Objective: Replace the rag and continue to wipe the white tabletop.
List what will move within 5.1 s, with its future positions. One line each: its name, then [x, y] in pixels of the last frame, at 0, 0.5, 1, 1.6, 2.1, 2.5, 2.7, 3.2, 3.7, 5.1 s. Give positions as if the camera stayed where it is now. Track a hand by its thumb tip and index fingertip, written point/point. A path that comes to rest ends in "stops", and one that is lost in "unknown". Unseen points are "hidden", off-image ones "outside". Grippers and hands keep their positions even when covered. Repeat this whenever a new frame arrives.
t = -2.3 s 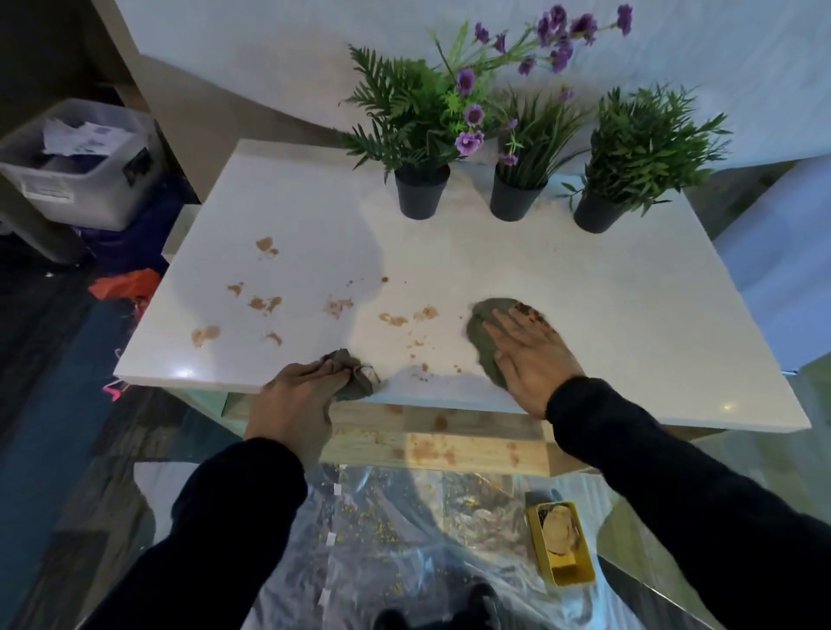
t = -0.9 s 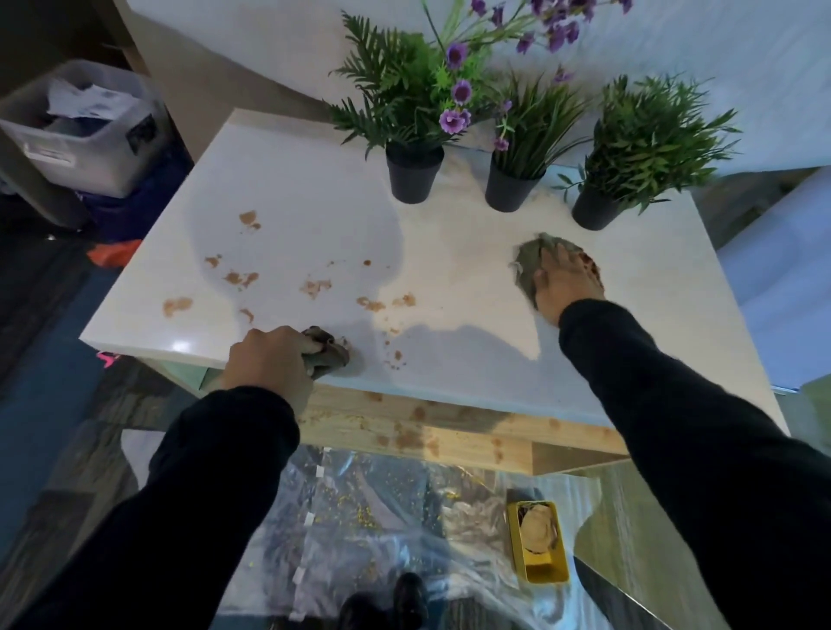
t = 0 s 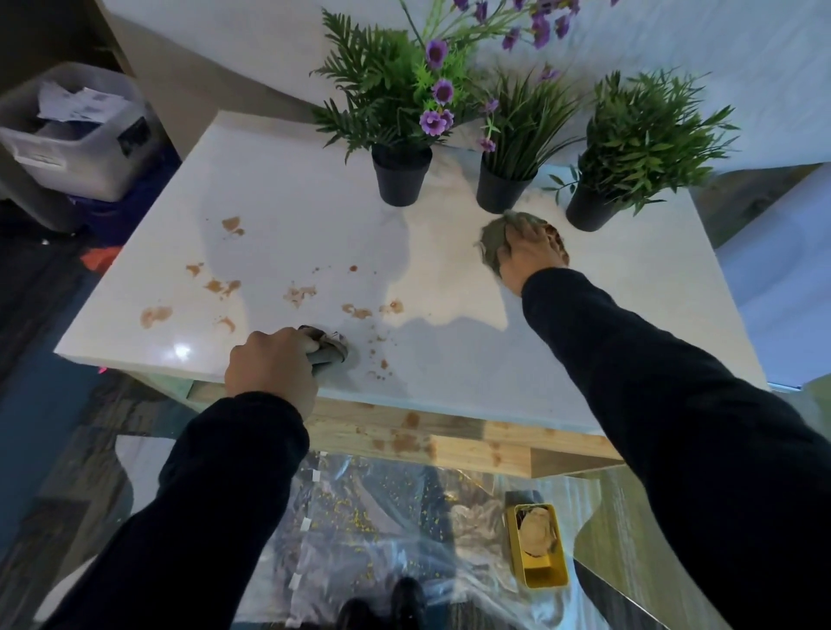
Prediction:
green rag with orange patterned edge: [519, 244] [590, 356] [445, 410] [414, 372] [398, 337] [415, 314] [412, 336] [400, 358] [391, 343] [363, 310]
brown rag with striped edge: [325, 349] [326, 347] [327, 353] [284, 358] [284, 359] [286, 355] stops
left hand: [301, 362]/[311, 347] [300, 363]/[305, 339] [301, 369]/[320, 346] [253, 372]/[286, 350] [254, 372]/[287, 342] [254, 368]/[284, 337] [254, 366]/[285, 341] [258, 365]/[286, 332] [259, 359]/[283, 337] [261, 369]/[278, 342]
right hand: [502, 245]/[511, 219] [585, 365]/[577, 338] [435, 429]/[430, 391] [389, 376]/[404, 351] [366, 349]/[386, 318] [379, 321]/[406, 291] [384, 345]/[403, 314] [376, 372]/[382, 341] [373, 356]/[370, 341] [355, 294]/[361, 305]

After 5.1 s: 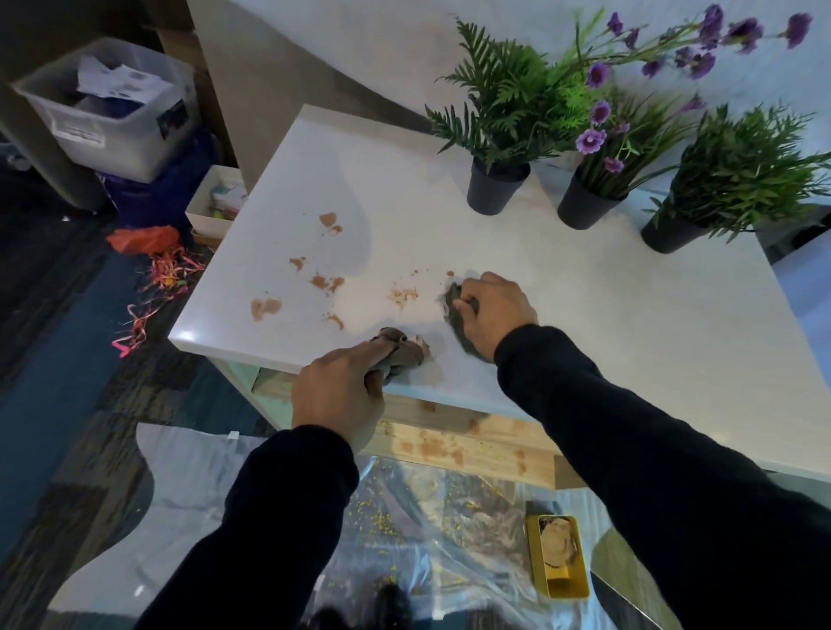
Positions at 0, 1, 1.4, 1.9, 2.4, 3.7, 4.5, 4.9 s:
green rag with orange patterned edge: [465, 316] [471, 269] [473, 259] [437, 249] [391, 291] [368, 339] [325, 288] [328, 262]
brown rag with striped edge: [400, 353] [401, 356] [407, 352] [405, 354] [402, 354] [312, 325] [236, 311] [237, 306]
left hand: [375, 369]/[392, 343] [377, 379]/[395, 349] [387, 376]/[403, 348] [385, 379]/[401, 347] [382, 367]/[397, 338] [288, 351]/[305, 321] [214, 334]/[230, 305] [210, 329]/[228, 301]
right hand: [457, 299]/[464, 310] [465, 253]/[468, 259] [466, 245]/[468, 250] [430, 232]/[435, 234] [391, 280]/[395, 279] [372, 328]/[380, 337] [320, 270]/[333, 276] [324, 244]/[334, 244]

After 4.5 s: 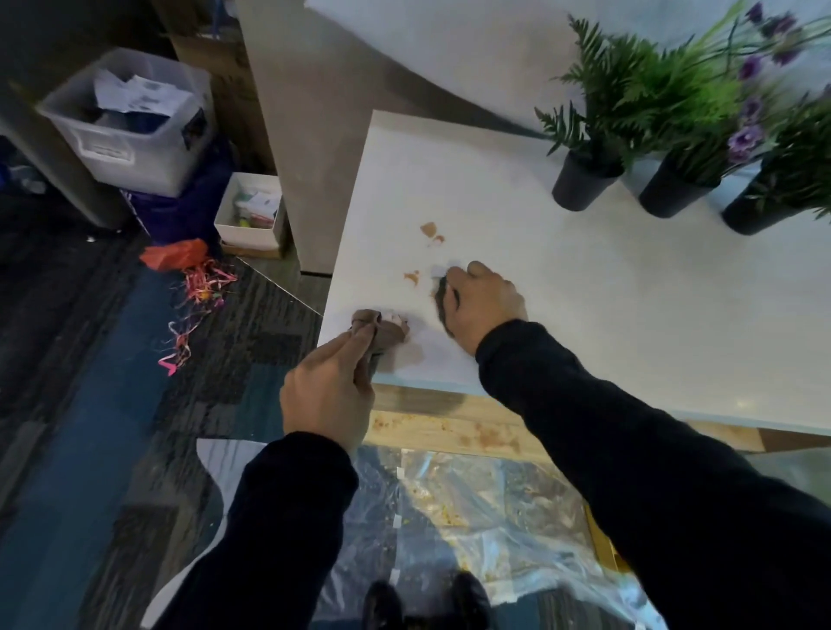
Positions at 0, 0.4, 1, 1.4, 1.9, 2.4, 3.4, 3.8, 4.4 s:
green rag with orange patterned edge: [449, 301] [441, 274] [408, 284] [434, 313] [403, 313] [407, 317] [381, 263] [391, 303] [404, 369]
brown rag with striped edge: [378, 334] [379, 329] [347, 312] [358, 315] [364, 318] [359, 317] stops
left hand: [359, 359]/[371, 329] [356, 355]/[370, 325] [340, 332]/[337, 299] [345, 337]/[350, 301] [345, 339]/[356, 305] [344, 337]/[348, 304] [335, 341]/[343, 305] stops
right hand: [447, 285]/[452, 289] [441, 257]/[443, 255] [408, 271]/[413, 273] [432, 295]/[439, 304] [397, 301]/[403, 306] [404, 305]/[411, 312] [382, 254]/[388, 259] [387, 294]/[396, 303] [395, 347]/[405, 363]

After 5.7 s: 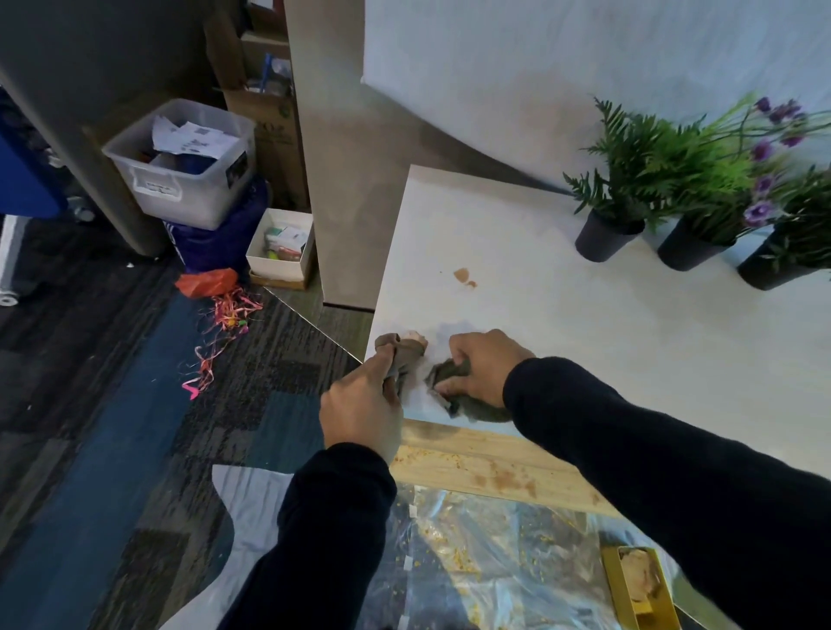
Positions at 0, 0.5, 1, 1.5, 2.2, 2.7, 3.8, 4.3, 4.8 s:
green rag with orange patterned edge: [462, 392] [487, 300] [484, 293] [481, 295] [457, 268] [465, 274] [606, 413] [509, 299] [416, 263]
brown rag with striped edge: [401, 357] [425, 343] [446, 316] [448, 307] [449, 303] [449, 304] [463, 349] [404, 338] [401, 332]
left hand: [385, 382]/[396, 353] [412, 363]/[418, 335] [435, 325]/[439, 306] [440, 324]/[442, 307] [439, 312]/[441, 295] [438, 320]/[441, 303] [453, 370]/[462, 341] [393, 357]/[402, 326] [382, 372]/[392, 334]
right hand: [438, 389]/[467, 372] [471, 286]/[496, 285] [471, 282]/[494, 280] [459, 286]/[485, 281] [448, 255]/[464, 255] [454, 259]/[472, 263] [613, 397]/[610, 398] [483, 289]/[492, 268] [395, 268]/[387, 245]

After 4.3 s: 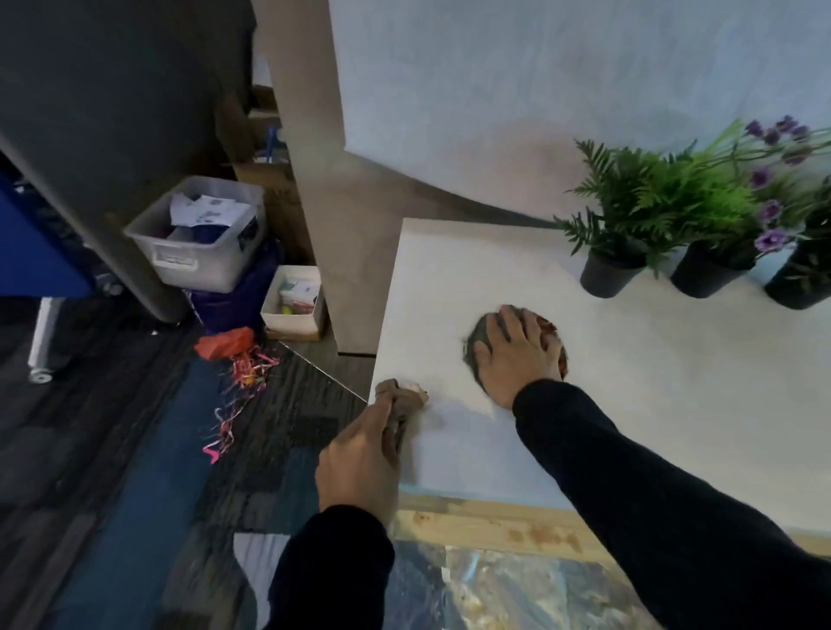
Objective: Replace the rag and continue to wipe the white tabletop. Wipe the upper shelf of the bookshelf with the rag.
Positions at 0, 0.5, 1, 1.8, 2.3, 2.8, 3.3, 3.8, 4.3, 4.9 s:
green rag with orange patterned edge: [512, 348] [409, 315] [584, 386] [721, 456] outside outside outside outside outside outside
brown rag with striped edge: [400, 405] [399, 396] [400, 394] [547, 411] [621, 401] [691, 392] [764, 436] outside outside [693, 627]
left hand: [390, 428]/[397, 393] [382, 441]/[390, 399] [388, 412]/[397, 380] [537, 418]/[540, 401] unknown
right hand: [482, 341]/[491, 317] [390, 328]/[381, 304] [543, 386]/[548, 352] [657, 464]/[636, 417] [727, 339]/[728, 315] outside outside outside outside outside

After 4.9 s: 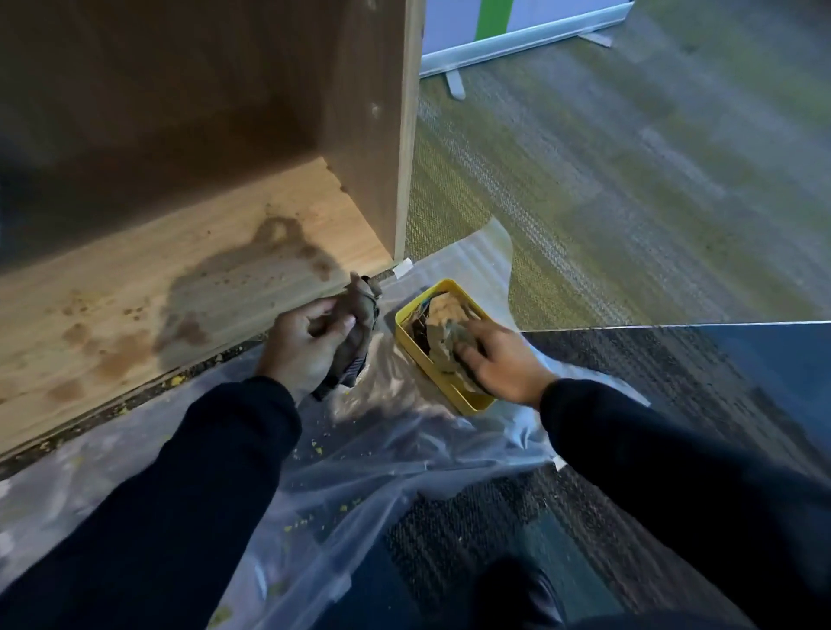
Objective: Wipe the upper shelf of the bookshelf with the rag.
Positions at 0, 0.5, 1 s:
green rag with orange patterned edge: [465, 353] [449, 394] [437, 400]
brown rag with striped edge: [351, 331] [318, 307] [318, 223]
left hand: [350, 321]/[351, 305] [320, 292]/[325, 273] [295, 177]/[345, 188]
right hand: [459, 347]/[457, 344] [439, 398]/[436, 380] [374, 201]/[368, 153]

